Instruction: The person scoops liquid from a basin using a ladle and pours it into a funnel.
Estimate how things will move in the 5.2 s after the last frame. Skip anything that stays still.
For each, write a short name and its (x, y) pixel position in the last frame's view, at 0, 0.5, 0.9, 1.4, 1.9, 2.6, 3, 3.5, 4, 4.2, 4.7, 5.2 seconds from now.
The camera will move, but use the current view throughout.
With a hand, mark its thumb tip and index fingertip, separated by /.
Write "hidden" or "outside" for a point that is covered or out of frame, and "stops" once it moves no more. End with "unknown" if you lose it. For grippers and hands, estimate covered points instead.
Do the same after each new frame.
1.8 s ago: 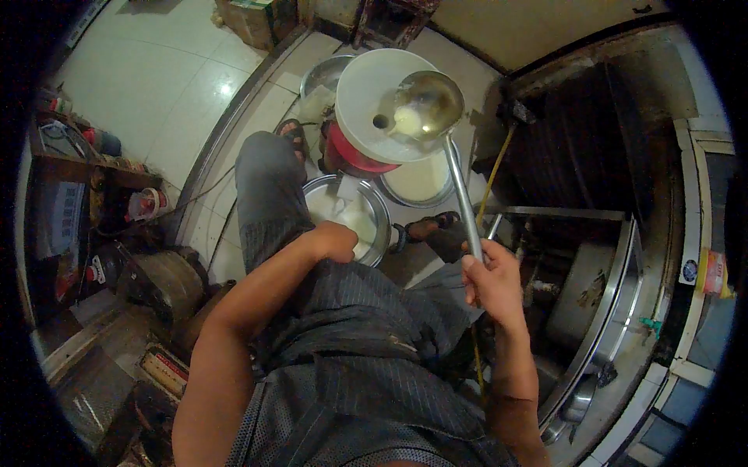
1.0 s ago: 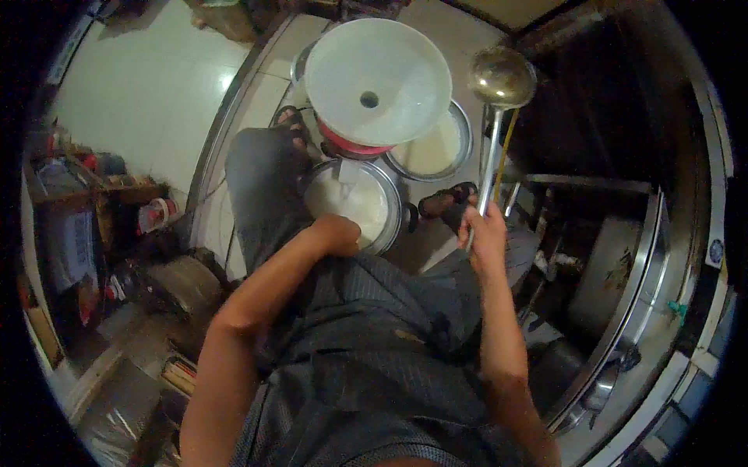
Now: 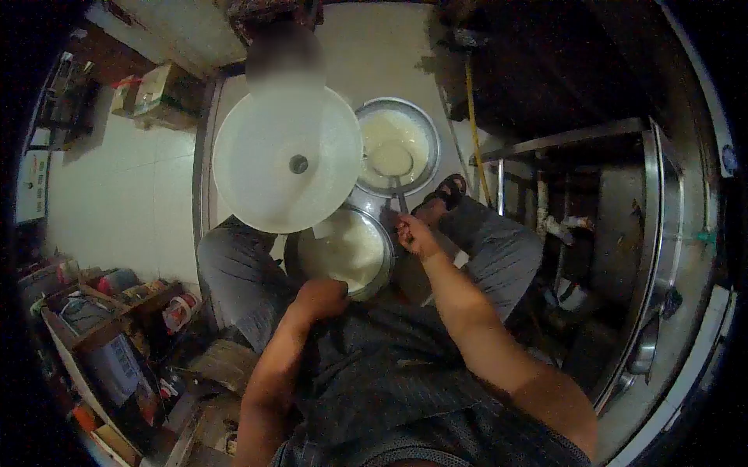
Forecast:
long-handled steel ladle: (396, 184) (415, 166) (441, 172) (381, 187) (316, 232) (322, 225) (319, 221) (323, 225) (324, 222) stops
right hand: (401, 214)/(405, 223) (428, 219)/(429, 225) (480, 241)/(468, 244) (498, 323)/(474, 312) (426, 340)/(412, 326) (424, 339)/(414, 324) (424, 336)/(413, 321) (424, 338)/(413, 322) (425, 337)/(413, 320) (426, 334)/(415, 318) (422, 335)/(413, 317) (420, 333)/(412, 313)

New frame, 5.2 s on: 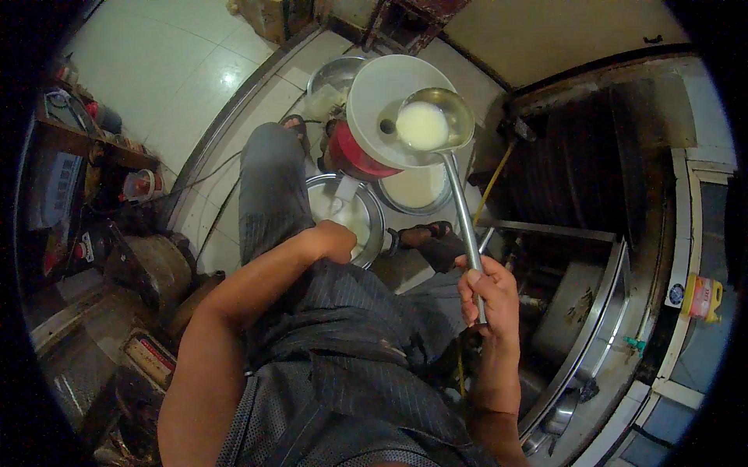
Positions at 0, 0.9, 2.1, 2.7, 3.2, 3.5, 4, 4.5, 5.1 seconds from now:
long-handled steel ladle: (450, 161) (449, 158) (450, 155) (451, 155) (481, 159) (466, 184) (424, 201) (422, 192) (475, 186)
right hand: (472, 272)/(460, 262) (467, 267)/(458, 257) (461, 266)/(456, 256) (450, 268)/(452, 254) (455, 271)/(459, 255) (448, 226)/(451, 225) (415, 223)/(416, 228) (410, 222)/(409, 229) (473, 232)/(468, 236)

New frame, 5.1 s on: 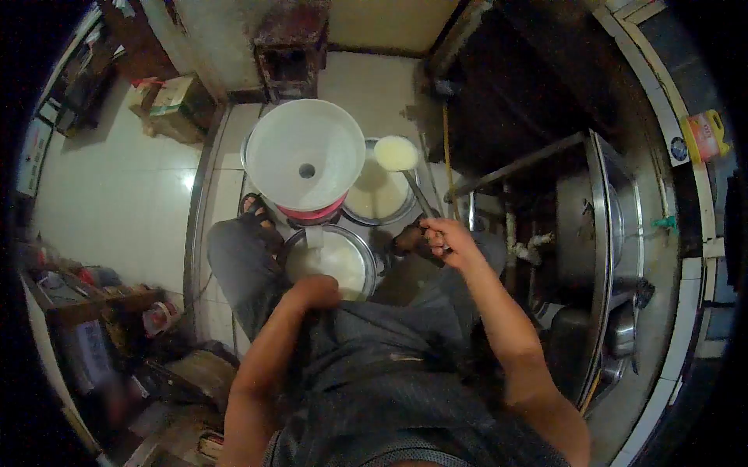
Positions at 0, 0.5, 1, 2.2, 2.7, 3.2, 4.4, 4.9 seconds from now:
long-handled steel ladle: (409, 177) (423, 143) (348, 177) (350, 190) stops
right hand: (430, 220)/(428, 226) (486, 211)/(471, 222) (442, 255)/(423, 259) (427, 273)/(415, 271) unknown

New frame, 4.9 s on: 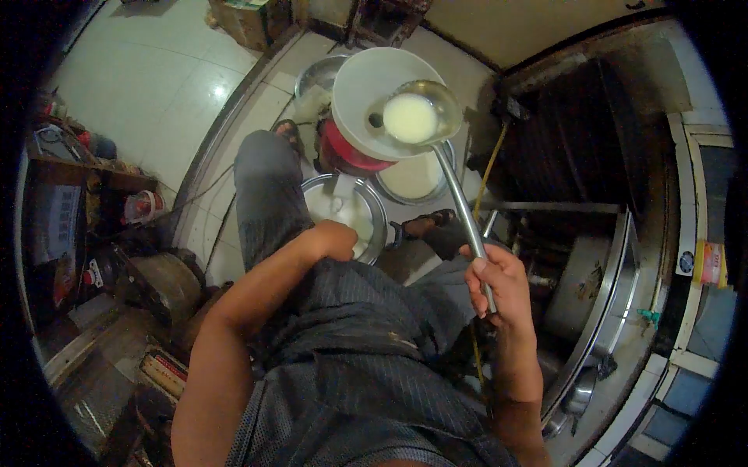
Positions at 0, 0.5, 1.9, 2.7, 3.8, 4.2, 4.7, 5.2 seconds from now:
long-handled steel ladle: (442, 153) (445, 150) (448, 145) (450, 145) (492, 150) (450, 179) (419, 180) (440, 170)
right hand: (476, 260)/(463, 253) (477, 260)/(465, 252) (475, 258)/(466, 249) (470, 257)/(465, 245) (465, 245)/(465, 234) (435, 212)/(437, 212) (405, 205)/(403, 211) (430, 208)/(432, 217)

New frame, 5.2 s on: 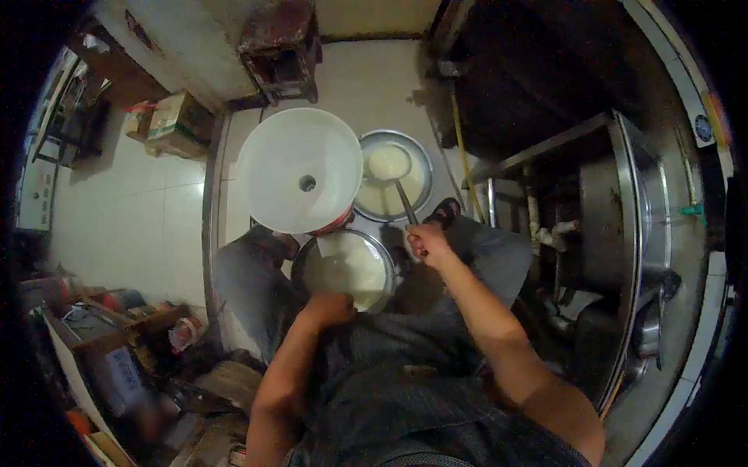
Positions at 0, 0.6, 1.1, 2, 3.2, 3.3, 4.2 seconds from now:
long-handled steel ladle: (399, 186) (430, 173) (360, 176) (383, 235) (377, 230) (370, 221) (346, 213)
right hand: (409, 226)/(414, 235) (481, 234)/(472, 239) (470, 279)/(451, 276) (421, 309)/(428, 320) (420, 309)/(421, 312) (421, 311)/(418, 310) (421, 305)/(416, 295)

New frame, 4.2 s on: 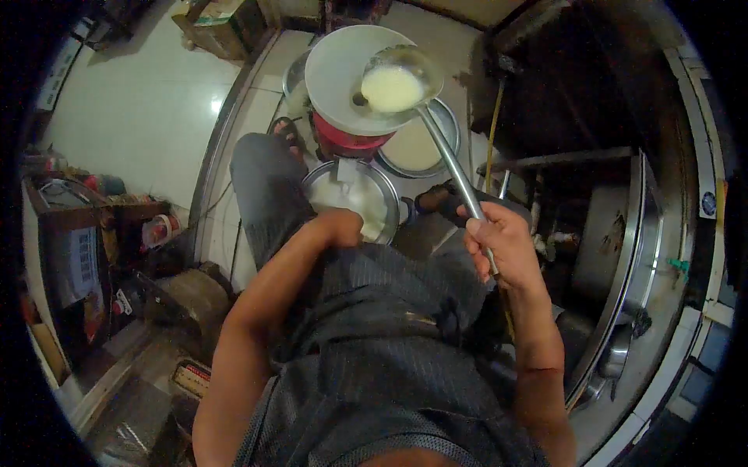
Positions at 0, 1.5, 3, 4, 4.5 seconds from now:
long-handled steel ladle: (427, 117) (428, 114) (431, 111) (429, 112) (509, 173)
left hand: (356, 239)/(350, 234) (357, 238)/(351, 234) (356, 238)/(351, 235) (391, 234)/(388, 226) (518, 235)/(519, 224)
right hand: (469, 222)/(462, 216) (470, 224)/(462, 214) (468, 224)/(462, 214) (467, 233)/(476, 207) (548, 275)/(545, 264)

